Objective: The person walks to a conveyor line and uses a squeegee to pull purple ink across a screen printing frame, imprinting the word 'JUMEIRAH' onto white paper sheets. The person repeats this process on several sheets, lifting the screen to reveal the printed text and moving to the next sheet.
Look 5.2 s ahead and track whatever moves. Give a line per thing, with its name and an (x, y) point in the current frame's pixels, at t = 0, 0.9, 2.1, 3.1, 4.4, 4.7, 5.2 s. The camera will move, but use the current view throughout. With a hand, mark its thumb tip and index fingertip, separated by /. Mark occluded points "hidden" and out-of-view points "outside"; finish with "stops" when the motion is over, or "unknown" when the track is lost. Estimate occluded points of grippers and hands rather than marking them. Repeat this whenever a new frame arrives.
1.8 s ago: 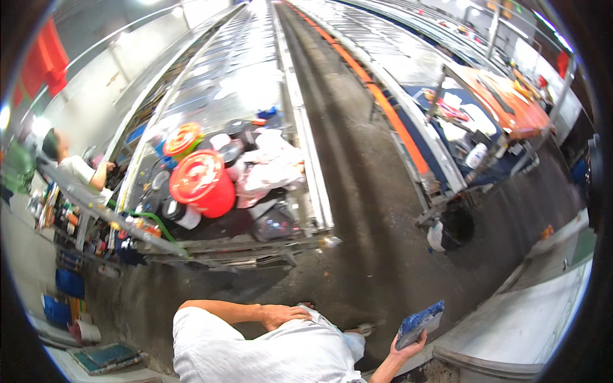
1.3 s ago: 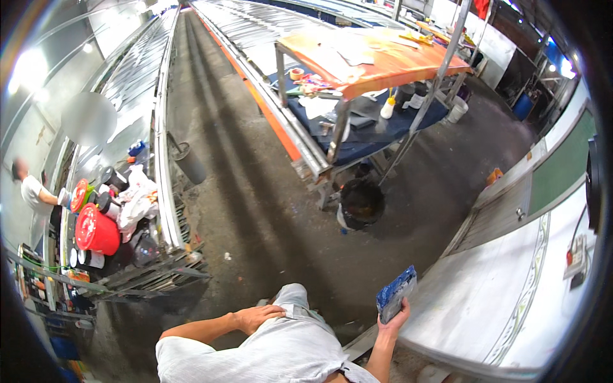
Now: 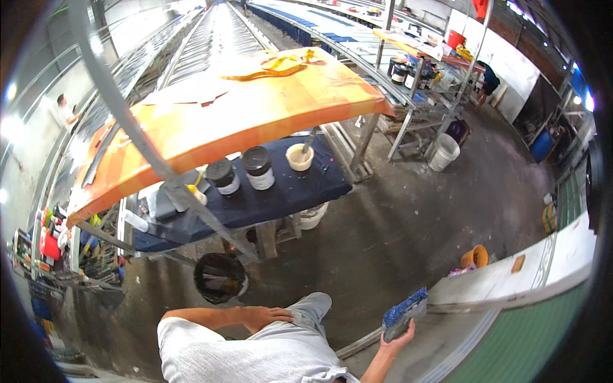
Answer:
metal squeegee with blue ink: (405, 314) (488, 230) (507, 143) (474, 87) (416, 22) (409, 20) (392, 17)
purple screen printing frame: hidden hidden (458, 62) (458, 62) (463, 76) (464, 66) (434, 33)
left hand: (266, 341)/(293, 320) (418, 202)/(413, 199) (457, 149)/(454, 148) (478, 91)/(475, 93) (418, 22)/(414, 20) (409, 20)/(408, 19) (392, 16)/(390, 16)
right hand: (413, 319)/(409, 312) (492, 235)/(490, 230) (510, 144)/(507, 142) (478, 91)/(476, 91) (461, 85)/(463, 88) (461, 76)/(464, 79) (442, 41)/(443, 43)

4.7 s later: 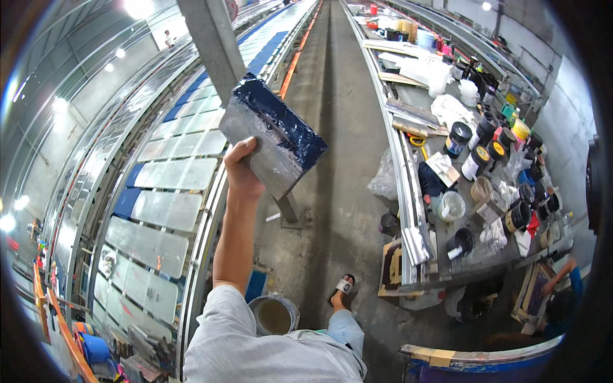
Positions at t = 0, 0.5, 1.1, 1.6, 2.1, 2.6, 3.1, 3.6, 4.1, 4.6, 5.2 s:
metal squeegee with blue ink: (273, 136) (292, 82) (276, 71) (295, 53) (302, 42) (297, 19) (305, 19) (321, 12) (318, 5) (321, 8) (305, 8)
purple screen printing frame: (479, 373) (506, 185) (398, 54) (337, 38) (327, 24) (324, 17) (325, 18) (332, 14) (330, 8) (336, 10) (306, 3)
left hand: (245, 144)/(266, 125) (279, 81)/(286, 75) (267, 69)/(273, 66) (286, 47)/(293, 51) (294, 37)/(300, 41) (294, 14)/(294, 17) (303, 15)/(304, 20) (321, 8)/(319, 11) (314, 2)/(316, 3) (317, 6)/(320, 7) (302, 7)/(302, 9)
right hand: (448, 378)/(449, 382) (504, 259)/(500, 266) (415, 101)/(418, 105) (366, 58)/(368, 59) (352, 36)/(351, 37) (330, 32)/(330, 39) (345, 23)/(346, 25) (331, 5)/(332, 5) (330, 6)/(332, 6) (342, 5)/(346, 6) (314, 4)/(315, 4)

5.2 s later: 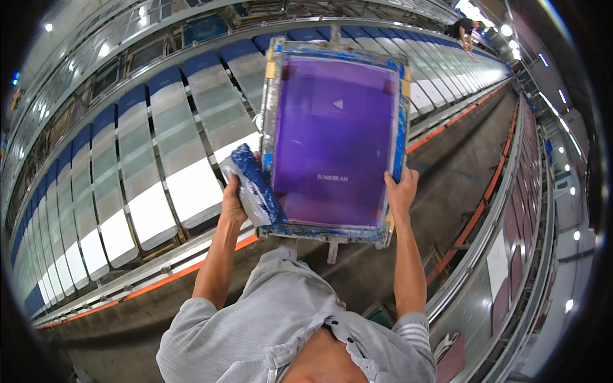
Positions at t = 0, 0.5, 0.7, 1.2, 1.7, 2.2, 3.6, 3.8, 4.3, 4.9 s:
metal squeegee with blue ink: (253, 186) (255, 163) (254, 166) (253, 177) (260, 179) (311, 166) (291, 166) (315, 163) (312, 184) (318, 174)
purple screen printing frame: (333, 142) (296, 115) (290, 122) (289, 129) (288, 136) stops
left hand: (228, 173)/(254, 160) (235, 158)/(244, 154) (235, 161)/(242, 159) (234, 172)/(240, 173) (257, 172)/(250, 178) (305, 172)/(306, 164) (288, 172)/(286, 170) (310, 165)/(306, 167) (310, 185)/(308, 182) (319, 177)/(320, 170)
right hand: (389, 174)/(398, 171) (342, 118)/(349, 110) (333, 121)/(339, 113) (329, 130)/(336, 122) (326, 135)/(333, 124) (321, 128)/(329, 118) stops

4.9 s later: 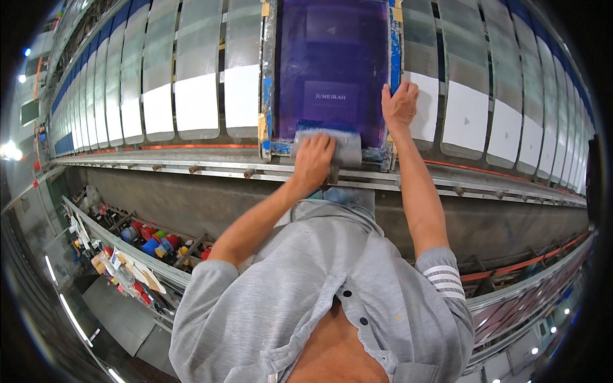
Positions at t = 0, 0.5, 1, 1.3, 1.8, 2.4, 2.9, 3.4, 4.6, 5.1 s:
metal squeegee with blue ink: (328, 147) (330, 122) (326, 111) (335, 138) (338, 126) (336, 131) (337, 79) (335, 117) (260, 127) (264, 125)
purple screen printing frame: (331, 72) (334, 71) (335, 71) (343, 74) (338, 71) (337, 75) (333, 73) (333, 73) (266, 75) (273, 78)
left hand: (327, 152)/(333, 145) (325, 123)/(323, 120) (321, 118)/(331, 104) (330, 146)/(337, 127) (330, 137)/(326, 121) (322, 133)/(326, 127) (318, 77)/(322, 78) (310, 117)/(319, 114) (242, 131)/(250, 120) (249, 127)/(253, 125)
right hand: (385, 86)/(404, 79) (390, 88)/(406, 81) (392, 88)/(408, 80) (402, 88)/(418, 80) (397, 87)/(416, 79) (397, 88)/(415, 81) (354, 86)/(350, 73) (339, 125)/(353, 106) (329, 78)/(347, 65) (335, 79)/(353, 67)

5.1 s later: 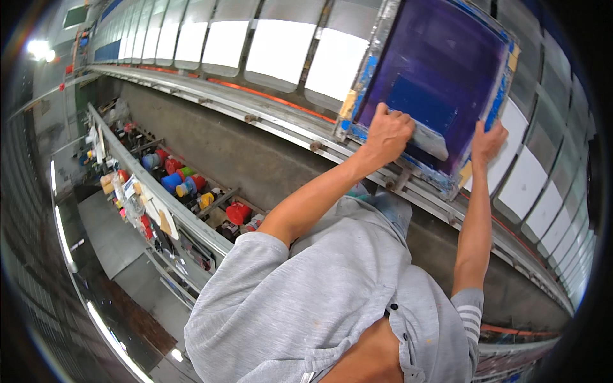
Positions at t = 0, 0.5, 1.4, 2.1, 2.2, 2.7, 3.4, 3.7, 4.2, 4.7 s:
metal squeegee with blue ink: (420, 137) (438, 91) (404, 138) (340, 99) (335, 97) (336, 94) (337, 90) (338, 88) (342, 88) (342, 83)
purple screen printing frame: (433, 88) (433, 84) (429, 80) (372, 39) (367, 39) (366, 47) stops
left hand: (401, 130)/(406, 130) (417, 80)/(421, 82) (388, 132)/(403, 126) (319, 96)/(330, 91) (315, 95)/(327, 92) (316, 90)/(328, 87) (318, 86)/(330, 83) (319, 84)/(331, 83) (323, 81)/(333, 81) (322, 77)/(333, 76)
right hand: (478, 119)/(496, 119) (450, 105)/(451, 90) (474, 117)/(492, 116) (418, 83)/(440, 82) (413, 81)/(435, 80) (413, 82)/(432, 81) (410, 77)/(431, 77) (411, 77)/(430, 77) (429, 59)/(466, 48) unknown

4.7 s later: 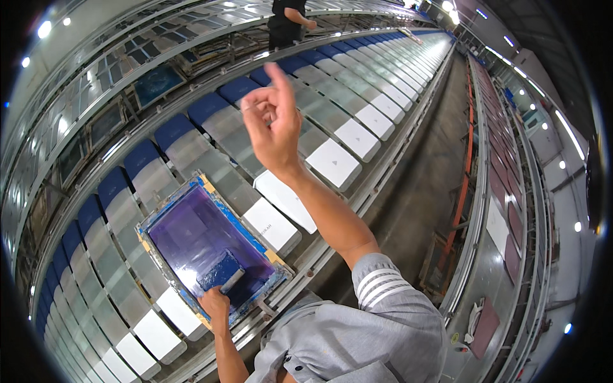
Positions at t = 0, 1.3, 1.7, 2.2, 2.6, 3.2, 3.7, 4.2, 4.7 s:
metal squeegee with blue ink: (227, 283) (218, 266) (227, 275) (215, 264) (237, 299) (200, 326) (197, 326) (195, 328) (188, 339)
purple screen printing frame: (211, 251) (211, 251) (211, 251) (211, 251) (211, 259) (170, 283) (169, 283) (173, 286) (173, 286)
left hand: (217, 294)/(220, 287) (209, 277)/(211, 274) (218, 285)/(221, 283) (206, 276)/(210, 274) (231, 307)/(229, 297) (192, 337)/(192, 327) (187, 337)/(189, 327) (185, 341)/(184, 329) (181, 349)/(177, 335)
right hand: (252, 101)/(265, 71) (231, 265)/(220, 256) (237, 268)/(233, 266) (243, 233)/(248, 215) (247, 231)/(248, 215) (209, 270)/(210, 254) (206, 272)/(208, 256) (202, 275)/(204, 259) (268, 297)/(275, 300)

